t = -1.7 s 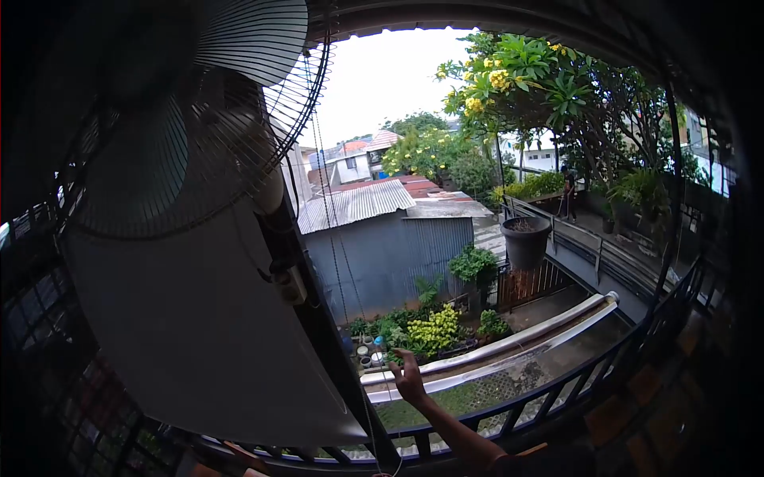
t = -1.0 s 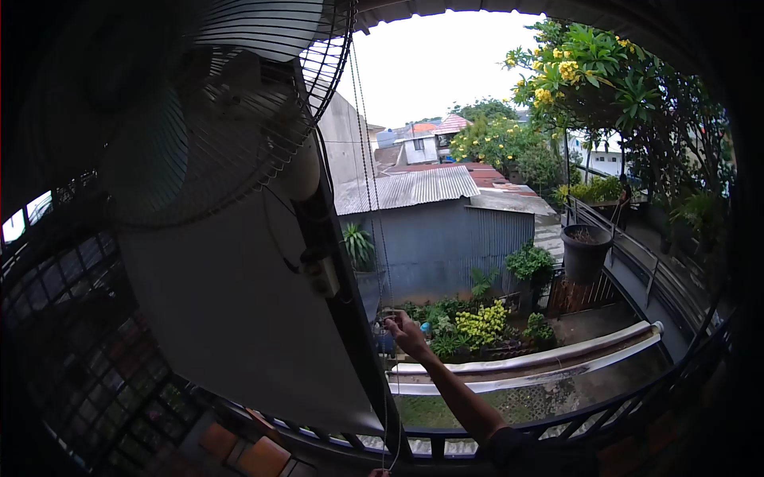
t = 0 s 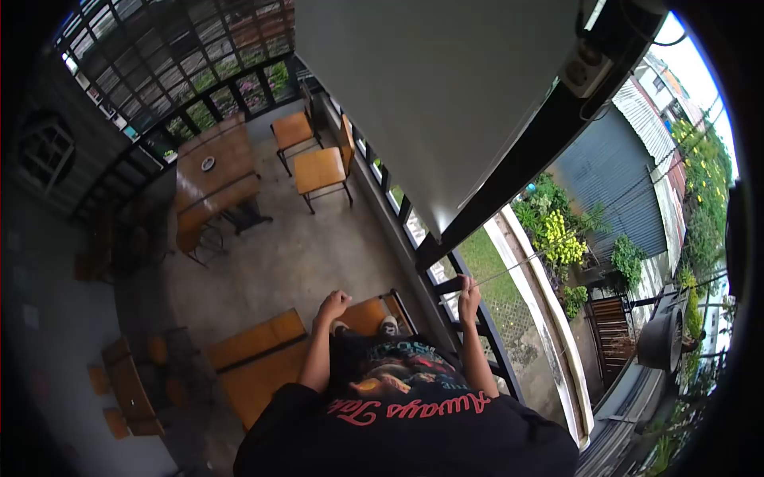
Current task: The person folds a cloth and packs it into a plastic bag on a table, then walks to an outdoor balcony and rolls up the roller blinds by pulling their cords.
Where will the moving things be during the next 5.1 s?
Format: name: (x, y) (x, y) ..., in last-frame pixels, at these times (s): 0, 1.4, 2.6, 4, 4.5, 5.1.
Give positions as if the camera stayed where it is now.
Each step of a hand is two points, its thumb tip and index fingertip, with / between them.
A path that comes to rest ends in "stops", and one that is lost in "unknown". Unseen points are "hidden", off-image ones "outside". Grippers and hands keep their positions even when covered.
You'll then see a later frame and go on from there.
left hand: (351, 298)/(345, 299) (281, 291)/(285, 297) (309, 37)/(309, 38) (305, 71)/(308, 73) (311, 69)/(314, 72) (306, 73)/(310, 75)
right hand: (465, 278)/(460, 278) (398, 275)/(399, 280) (347, 9)/(347, 9) outside outside (326, 76)/(334, 74)

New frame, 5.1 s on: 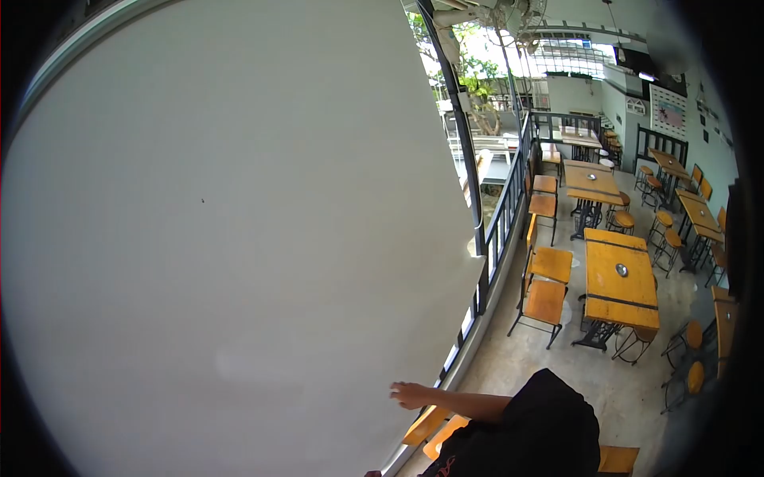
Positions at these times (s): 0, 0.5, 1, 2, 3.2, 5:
light grey roller blind: (239, 238) (239, 238) (239, 238) (358, 229) (423, 275) (418, 304)
left hand: (381, 475)/(380, 471) (402, 449)/(399, 450) (385, 354)/(376, 343) (392, 331)/(389, 326) (438, 367)/(430, 352) (443, 321)/(442, 318)
right hand: (401, 403)/(391, 397) (490, 405)/(492, 403) (533, 413)/(538, 418) (504, 304)/(504, 303) (469, 295)/(460, 292) (488, 257)/(486, 256)

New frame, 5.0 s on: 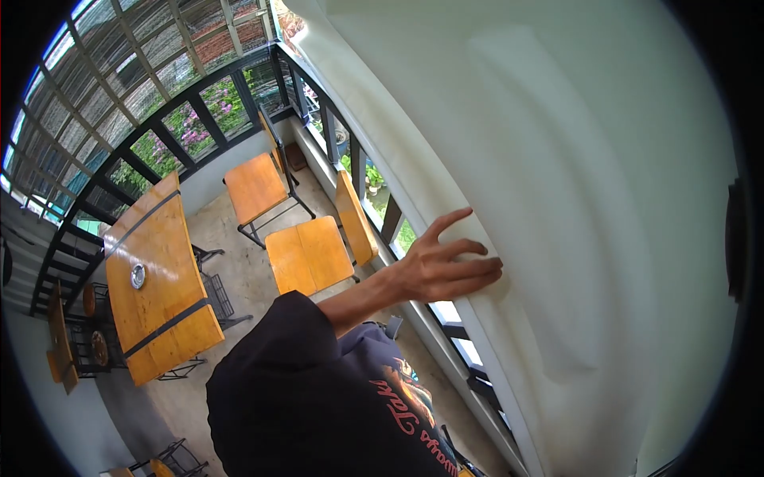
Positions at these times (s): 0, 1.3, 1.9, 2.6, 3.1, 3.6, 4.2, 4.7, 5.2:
light grey roller blind: (561, 203) (710, 278) hidden hidden hidden hidden hidden hidden hidden
white beaded blind cord: (604, 453) (604, 453) (604, 453) hidden hidden (636, 474) (685, 412) hidden hidden
left hand: (484, 268)/(494, 267) (520, 230)/(526, 221) (568, 292)/(576, 274) (531, 354)/(538, 339) (551, 422)/(558, 418) unknown
right hand: outside/(562, 470) (564, 331)/(569, 330) unknown

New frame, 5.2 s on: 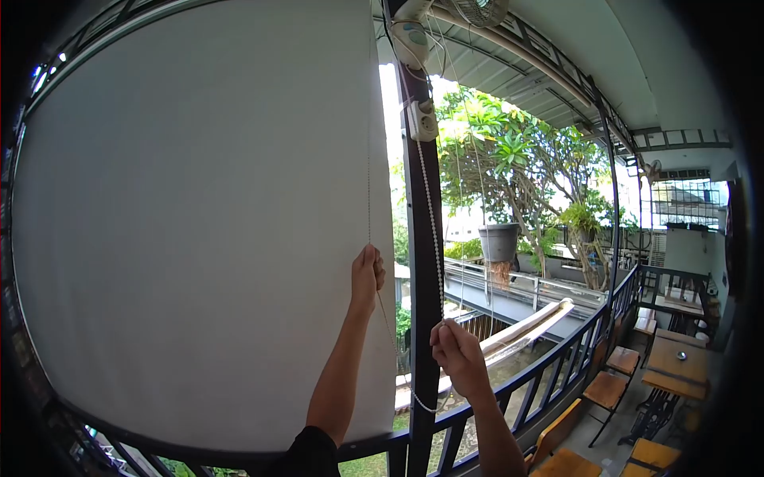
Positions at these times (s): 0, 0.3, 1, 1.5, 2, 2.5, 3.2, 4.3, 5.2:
light grey roller blind: (209, 233) (209, 233) (209, 233) (209, 233) (209, 233) (209, 233) (209, 233) (239, 214) (241, 220)
white beaded blind cord: (438, 262) (440, 262) (399, 270) (445, 256) (445, 259) (429, 262) (437, 253) (411, 269) (430, 249)
left hand: (368, 242)/(374, 261) (348, 240)/(353, 260) (337, 217)/(340, 238) (366, 246)/(372, 266) (357, 232)/(364, 251) (362, 232)/(366, 251) (367, 243)/(372, 261) (405, 203)/(404, 203) (426, 269)/(434, 273)
right hand: (441, 326)/(435, 346) (443, 330)/(439, 351) (384, 343)/(386, 353) (431, 303)/(428, 323) (444, 330)/(440, 349) (432, 327)/(429, 346) (436, 323)/(435, 341) (403, 399)/(397, 407) (418, 194)/(410, 198)

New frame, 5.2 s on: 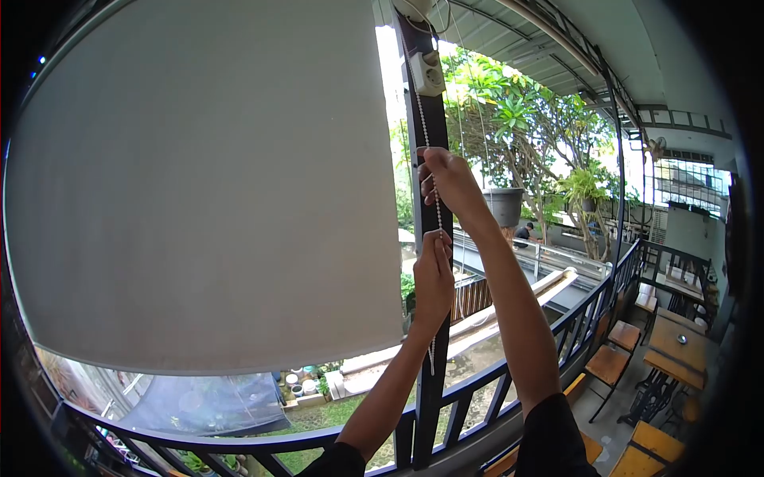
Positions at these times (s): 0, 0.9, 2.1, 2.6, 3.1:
light grey roller blind: (215, 191) (248, 245) hidden hidden hidden
white beaded blind cord: (438, 215) (442, 312) (442, 297) (424, 299) (413, 287)
left hand: (438, 238)/(447, 243) (442, 354)/(441, 350) (418, 373)/(428, 357) (383, 326)/(385, 312) (426, 222)/(422, 212)
right hand: (428, 152)/(418, 157) (439, 278)/(432, 293) (434, 261)/(428, 270) (427, 302)/(423, 315) (417, 334)/(410, 332)

